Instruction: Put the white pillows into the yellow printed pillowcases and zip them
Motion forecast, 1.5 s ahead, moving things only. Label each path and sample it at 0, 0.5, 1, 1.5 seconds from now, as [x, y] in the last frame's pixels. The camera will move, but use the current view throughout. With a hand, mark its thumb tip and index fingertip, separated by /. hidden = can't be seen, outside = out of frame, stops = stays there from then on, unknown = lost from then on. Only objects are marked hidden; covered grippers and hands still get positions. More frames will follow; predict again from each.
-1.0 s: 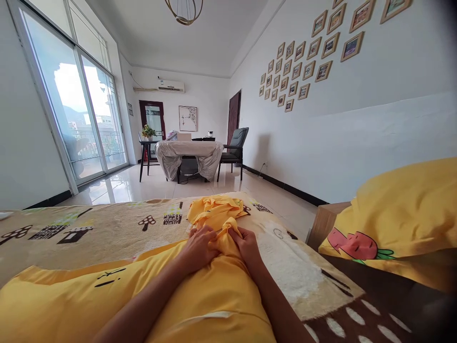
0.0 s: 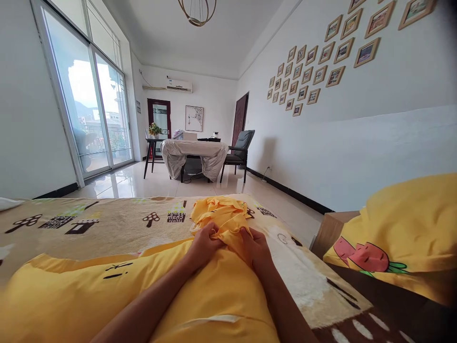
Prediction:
yellow printed pillowcase: [143, 290] [141, 291] [140, 291] [100, 321]
right hand: [239, 228]/[233, 235] [230, 237]/[232, 237] [239, 236]/[236, 234] [234, 279]/[221, 276]

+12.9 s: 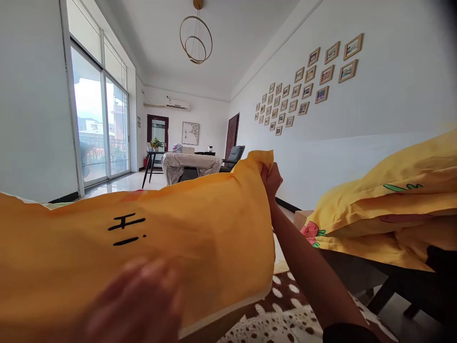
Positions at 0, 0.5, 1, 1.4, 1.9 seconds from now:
yellow printed pillowcase: [143, 248] [148, 237] [135, 241] [136, 237] [162, 224]
right hand: [264, 161]/[267, 173] [263, 164]/[263, 175] [236, 164]/[243, 175] [237, 155]/[240, 165] [204, 212]/[205, 222]

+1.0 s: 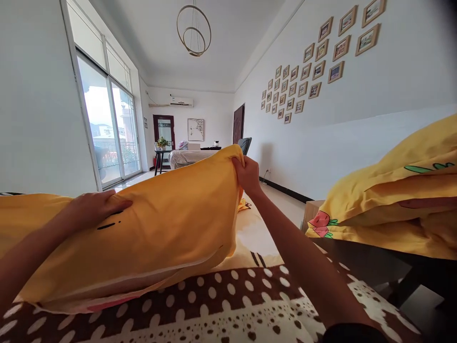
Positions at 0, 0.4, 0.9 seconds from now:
yellow printed pillowcase: [139, 233] [138, 229] [161, 217]
right hand: [233, 156]/[241, 167] [232, 146]/[236, 156] [205, 205]/[207, 215]

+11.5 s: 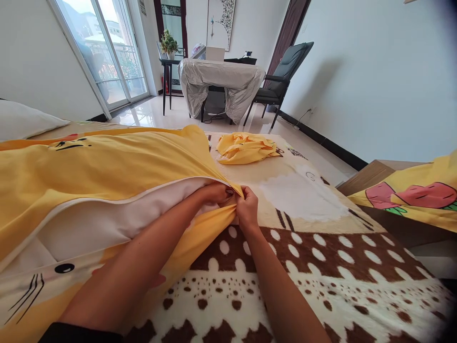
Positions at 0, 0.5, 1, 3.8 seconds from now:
yellow printed pillowcase: [114, 191] [112, 190] [112, 190] [108, 242]
left hand: [229, 195]/[233, 197] [229, 191]/[235, 189] [231, 193]/[235, 197] [170, 192]/[160, 192]
right hand: [235, 191]/[233, 190] [235, 192]/[235, 191] [232, 196]/[235, 194] [244, 203]/[238, 200]

